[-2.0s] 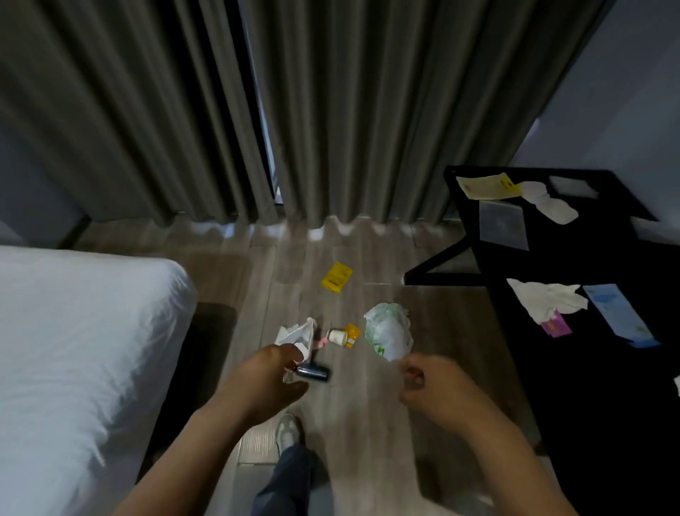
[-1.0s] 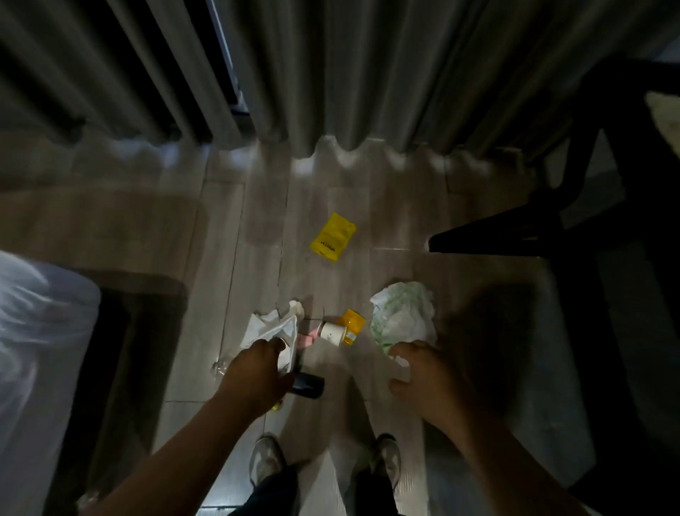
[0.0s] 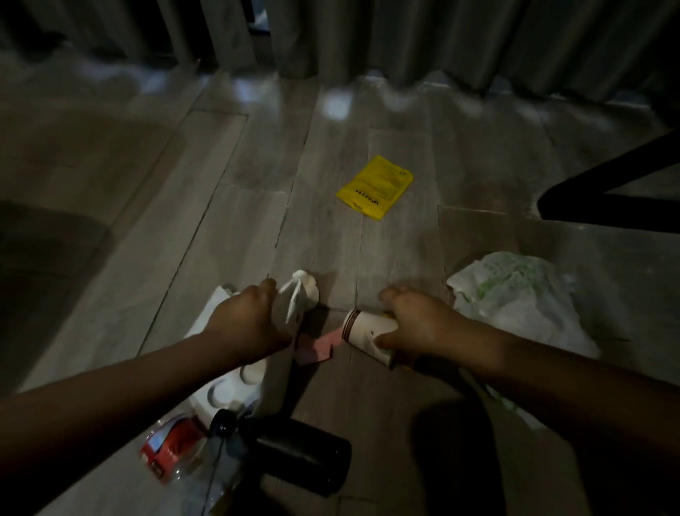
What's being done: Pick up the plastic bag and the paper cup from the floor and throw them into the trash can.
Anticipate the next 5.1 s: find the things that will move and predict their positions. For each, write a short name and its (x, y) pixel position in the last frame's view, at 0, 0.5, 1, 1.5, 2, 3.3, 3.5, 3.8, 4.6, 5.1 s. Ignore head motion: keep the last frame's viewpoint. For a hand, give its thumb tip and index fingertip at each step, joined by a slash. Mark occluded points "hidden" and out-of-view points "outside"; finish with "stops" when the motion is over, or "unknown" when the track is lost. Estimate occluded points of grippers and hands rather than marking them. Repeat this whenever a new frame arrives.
white plastic mailer bag with barcode label: (280, 346) (271, 336) (270, 344) (290, 361) (306, 387) (315, 381) (313, 383) (315, 384) (302, 337) (326, 107)
white paper cup with orange packet: (370, 334) (371, 333) (378, 336) (406, 341) (401, 335) (399, 334) (399, 334) (398, 333) (416, 288) (517, 138)
left hand: (291, 332)/(276, 294) (268, 316)/(275, 293) (273, 320)/(277, 297) (303, 327)/(299, 311) (320, 364)/(316, 339) (340, 369)/(334, 295) (339, 367)/(334, 301) (342, 368)/(337, 340) (325, 290)/(317, 297) (348, 40)/(337, 42)
right hand: (372, 338)/(378, 297) (374, 358)/(383, 311) (382, 364)/(385, 316) (409, 374)/(412, 321) (391, 366)/(405, 297) (386, 358)/(404, 304) (385, 357)/(402, 302) (385, 356)/(404, 304) (400, 311)/(417, 261) (488, 147)/(514, 114)

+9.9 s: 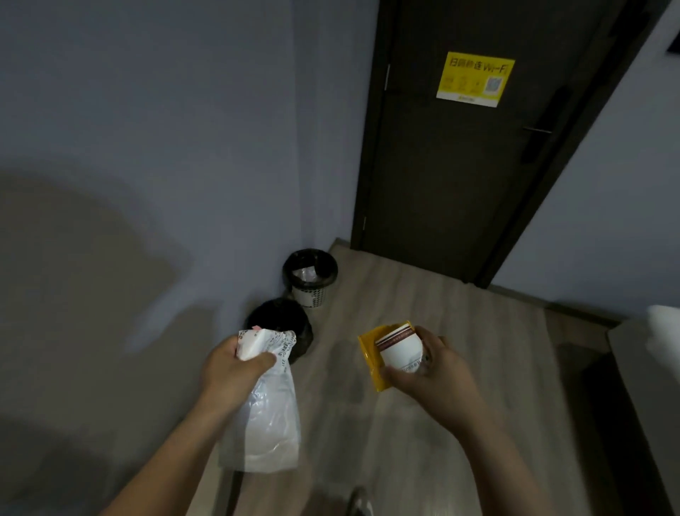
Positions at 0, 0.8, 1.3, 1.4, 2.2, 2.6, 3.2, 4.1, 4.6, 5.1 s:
white plastic mailer bag with barcode label: (267, 404) (280, 312) (276, 275) (279, 271) (299, 273) (307, 281) (313, 285) stops
white paper cup with orange packet: (399, 350) (371, 240) (339, 212) (340, 210) (338, 224) (342, 248) (330, 257) (307, 260) stops
left hand: (271, 358)/(262, 350) (286, 250)/(276, 247) (280, 214)/(273, 210) (284, 211)/(277, 207) (305, 221)/(293, 225) (312, 241)/(297, 241) (303, 260)/(301, 263) (290, 241)/(288, 242) (275, 211)/(268, 213) (290, 210)/(276, 215)
right hand: (383, 372)/(399, 331) (361, 238)/(370, 222) (331, 203)/(337, 195) (331, 202)/(337, 195) (332, 216)/(337, 212) (333, 240)/(339, 238) (325, 250)/(330, 245) (316, 240)/(316, 240) (296, 203)/(294, 204) (286, 188)/(271, 190)

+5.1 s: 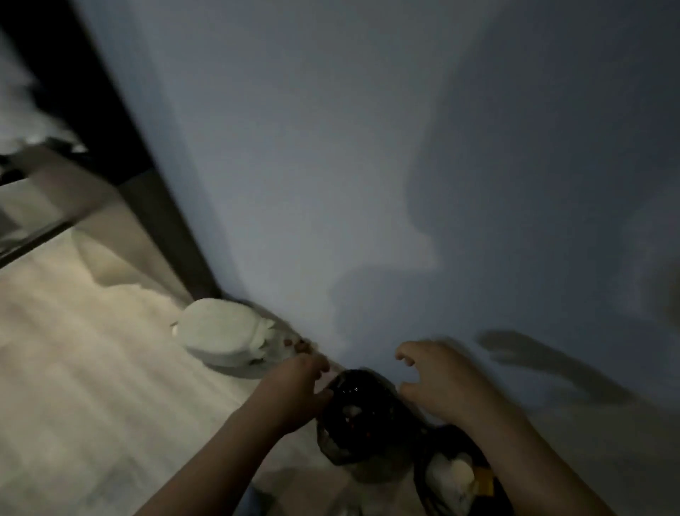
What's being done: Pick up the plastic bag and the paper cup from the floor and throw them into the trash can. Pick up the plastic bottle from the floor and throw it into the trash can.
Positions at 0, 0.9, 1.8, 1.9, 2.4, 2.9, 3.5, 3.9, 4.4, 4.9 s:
left hand: (336, 383)/(334, 360) outside outside outside outside outside outside outside outside outside
right hand: (393, 375)/(389, 347) outside outside outside outside outside outside outside outside outside

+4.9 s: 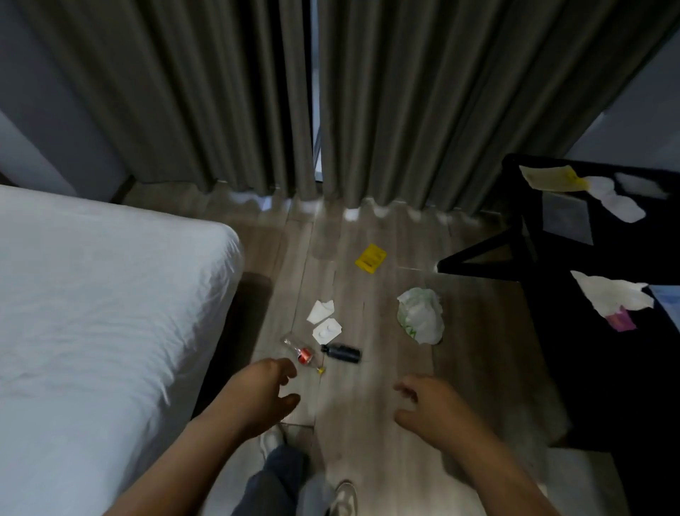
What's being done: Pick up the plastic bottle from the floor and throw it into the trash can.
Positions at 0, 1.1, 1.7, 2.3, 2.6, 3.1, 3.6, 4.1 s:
clear cola bottle with red label and yellow cap: (302, 352) (302, 352) (303, 355) (303, 352) (305, 342) (317, 288) (346, 190) outside
dark translucent bottle with black cap: (342, 352) (342, 352) (337, 351) (340, 351) (342, 332) (356, 286) (409, 192) outside
left hand: (302, 394)/(302, 369) (294, 320)/(296, 308) (306, 356)/(309, 341) (304, 356)/(305, 344) (307, 346)/(305, 336) (319, 292)/(310, 281) (353, 190)/(337, 191) outside
right hand: (391, 414)/(389, 385) (340, 325)/(346, 312) (333, 354)/(338, 345) (338, 357)/(341, 347) (338, 342)/(343, 330) (348, 288)/(356, 282) (396, 186)/(409, 183) outside

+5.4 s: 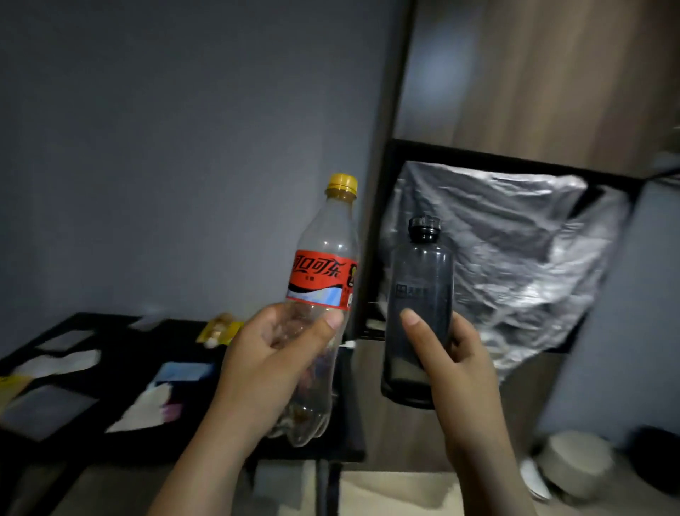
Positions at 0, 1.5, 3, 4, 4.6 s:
clear cola bottle with red label and yellow cap: (318, 309) outside outside outside outside
dark translucent bottle with black cap: (419, 315) outside outside outside outside
left hand: (340, 323)/(328, 309) outside outside outside outside
right hand: (406, 318)/(406, 308) outside outside outside outside

